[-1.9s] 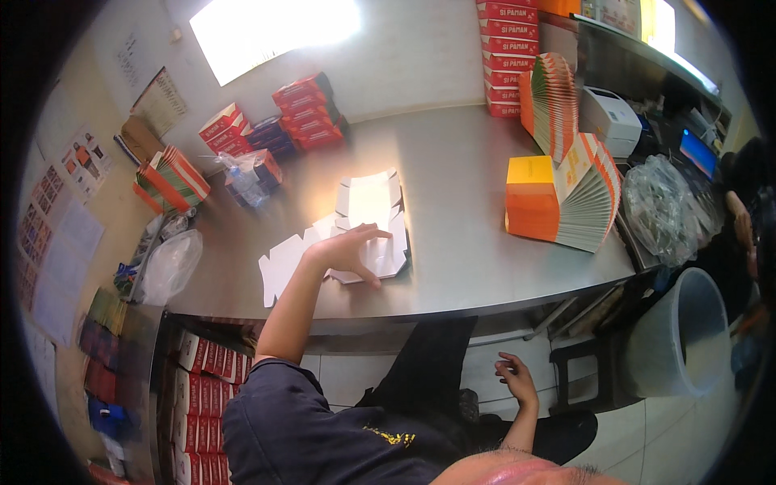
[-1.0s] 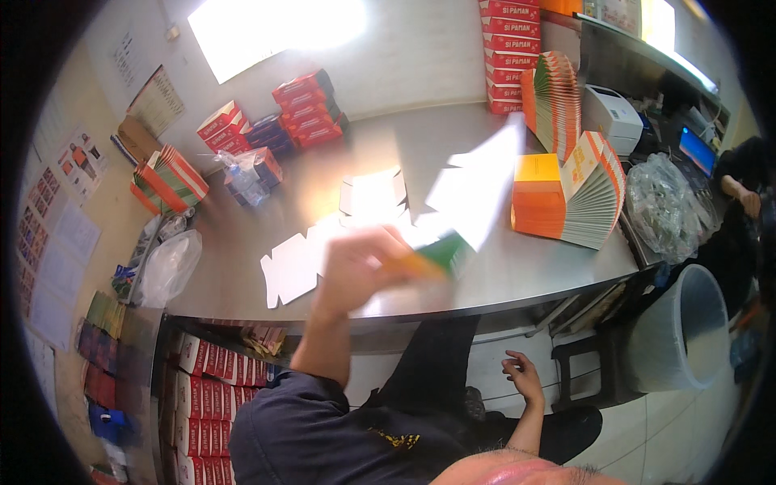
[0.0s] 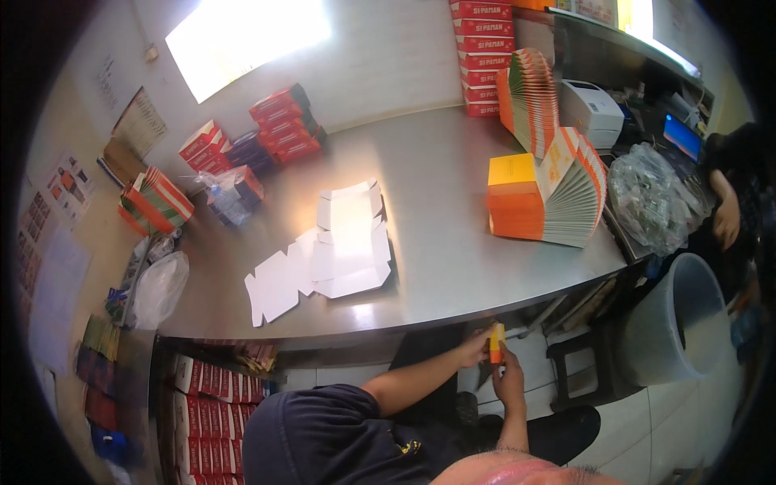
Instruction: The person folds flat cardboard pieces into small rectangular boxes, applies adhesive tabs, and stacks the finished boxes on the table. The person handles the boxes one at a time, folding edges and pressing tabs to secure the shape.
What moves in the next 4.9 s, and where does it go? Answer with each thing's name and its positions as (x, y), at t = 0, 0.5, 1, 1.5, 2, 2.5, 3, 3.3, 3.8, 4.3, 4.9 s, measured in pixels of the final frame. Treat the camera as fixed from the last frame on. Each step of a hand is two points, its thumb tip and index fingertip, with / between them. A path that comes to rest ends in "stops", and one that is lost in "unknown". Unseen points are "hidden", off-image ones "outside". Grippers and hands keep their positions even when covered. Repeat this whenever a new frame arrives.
orange, yellow and green cardboard box: (495, 348) (503, 356) (505, 353) (498, 357) (496, 357) (496, 358) (502, 360) (507, 370) stops
left hand: (496, 327)/(499, 332) (509, 345)/(510, 339) (509, 343)/(510, 343) (512, 350)/(512, 351) (512, 355)/(512, 355) (510, 355)/(510, 351) (505, 338)/(497, 331) (507, 340)/(507, 332) (510, 350)/(519, 339) stops
right hand: (495, 367)/(504, 342) (511, 358)/(515, 350) (521, 350)/(517, 354) (522, 351)/(517, 359) (519, 352)/(517, 360) (514, 353)/(518, 361) (531, 358)/(534, 362) (548, 360)/(553, 364) (532, 352)/(537, 354) (523, 351)/(524, 351) (523, 351)/(523, 351)

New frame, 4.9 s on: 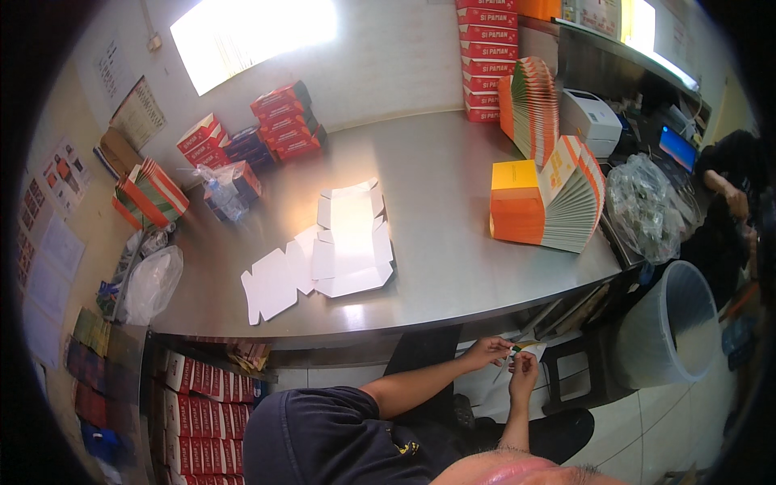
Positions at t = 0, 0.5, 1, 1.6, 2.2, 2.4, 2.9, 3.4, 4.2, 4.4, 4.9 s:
orange, yellow and green cardboard box: (504, 376) (506, 377) (502, 377) (503, 379) (515, 346) (520, 351) (492, 365) (497, 367) (495, 353) stops
left hand: (509, 351)/(513, 345) (508, 349)/(511, 345) (510, 355)/(507, 349) (510, 357)/(509, 351) (491, 360)/(490, 351) (495, 375)/(494, 365) (505, 357)/(496, 340) (507, 347)/(505, 349) (509, 351)/(510, 348) (516, 355)/(517, 354) (514, 355)/(514, 356)
right hand: (519, 353)/(518, 354) (516, 354)/(516, 352) (504, 358)/(503, 360) (510, 357)/(511, 358) (499, 358)/(497, 367) (510, 359)/(510, 362) (512, 374)/(520, 356) (513, 359)/(517, 357) (520, 351)/(518, 353) (525, 358)/(525, 358) (524, 358)/(523, 363)

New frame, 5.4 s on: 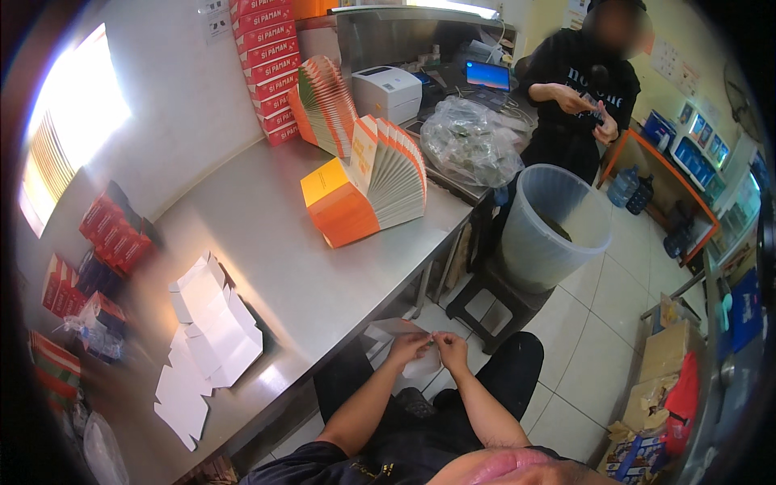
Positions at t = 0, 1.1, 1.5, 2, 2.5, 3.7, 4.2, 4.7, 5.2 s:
orange, yellow and green cardboard box: (413, 344) (415, 341) (429, 324) (436, 320) (431, 314) (447, 331) (455, 337) (456, 336) (448, 337)
left hand: (429, 335)/(430, 339) (427, 341)/(431, 337) (408, 322)/(402, 320) (408, 326)/(403, 318) (404, 326)/(408, 320) (426, 332)/(425, 327) (433, 335)/(433, 330) (435, 334)/(432, 329) (437, 338)/(422, 335)
right hand: (435, 334)/(436, 337) (434, 334)/(440, 338) (442, 334)/(450, 338) (447, 328)/(453, 328) (453, 322)/(455, 331) (433, 334)/(430, 334) (440, 336)/(435, 338) (440, 337)/(440, 336) (431, 342)/(428, 342)

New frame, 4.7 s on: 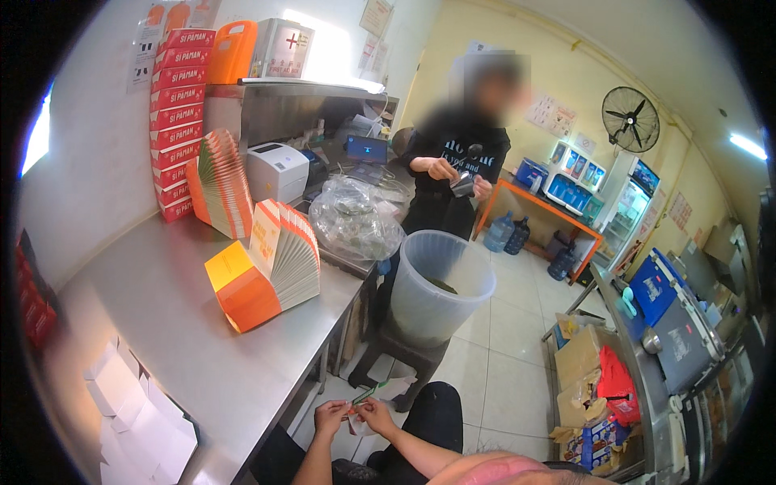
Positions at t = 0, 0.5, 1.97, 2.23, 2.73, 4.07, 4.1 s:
orange, yellow and green cardboard box: (370, 401) (362, 404) (340, 415) (339, 428) (348, 426) (335, 427) (335, 428)
left hand: (349, 404)/(344, 400) (353, 407)/(337, 407) (333, 402)/(319, 398) (326, 398)/(324, 398) (343, 403)/(343, 402) (346, 410)/(345, 408) (345, 410)/(344, 408)

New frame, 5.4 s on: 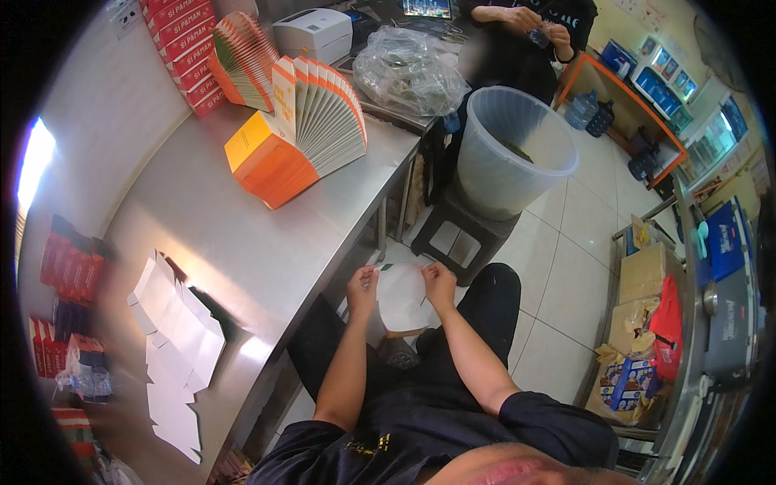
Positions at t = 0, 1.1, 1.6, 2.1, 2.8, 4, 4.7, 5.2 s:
left hand: (378, 272)/(375, 267) (393, 276)/(392, 269) (399, 279)/(396, 271) (397, 277)/(391, 274) (399, 278)/(394, 274) (404, 280)/(395, 274) (379, 268)/(378, 259) (382, 271)/(370, 257)
right hand: (423, 267)/(429, 270) (402, 275)/(398, 275) (403, 277)/(404, 273) (399, 280)/(397, 276) (400, 280)/(397, 278) (398, 283)/(394, 280) (422, 259)/(420, 255) (416, 266)/(408, 269)

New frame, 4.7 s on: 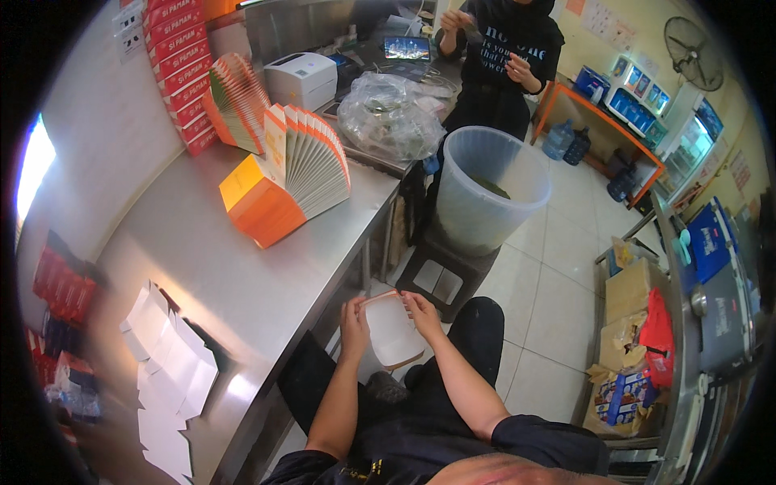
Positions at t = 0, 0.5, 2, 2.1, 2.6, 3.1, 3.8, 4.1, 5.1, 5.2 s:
orange, yellow and green cardboard box: (392, 330) (382, 342) (382, 323) (384, 322) (374, 322) (388, 344) (381, 336) (378, 329) (257, 160) (266, 151)
left hand: (364, 307)/(362, 298) (367, 310)/(355, 296) (360, 309)/(371, 312) (369, 313)/(367, 311) (357, 308)/(365, 303) (386, 327)/(385, 317) (400, 337)/(355, 314) (393, 332)/(349, 304) (267, 179)/(259, 136) (282, 168)/(266, 137)
right hand: (405, 297)/(403, 294) (400, 303)/(392, 307) (391, 317)/(389, 324) (396, 315)/(394, 316) (386, 326)/(389, 299) (391, 328)/(393, 315) (389, 326)/(403, 322) (403, 311)/(399, 313) (371, 335)/(370, 335) (367, 336)/(366, 336)

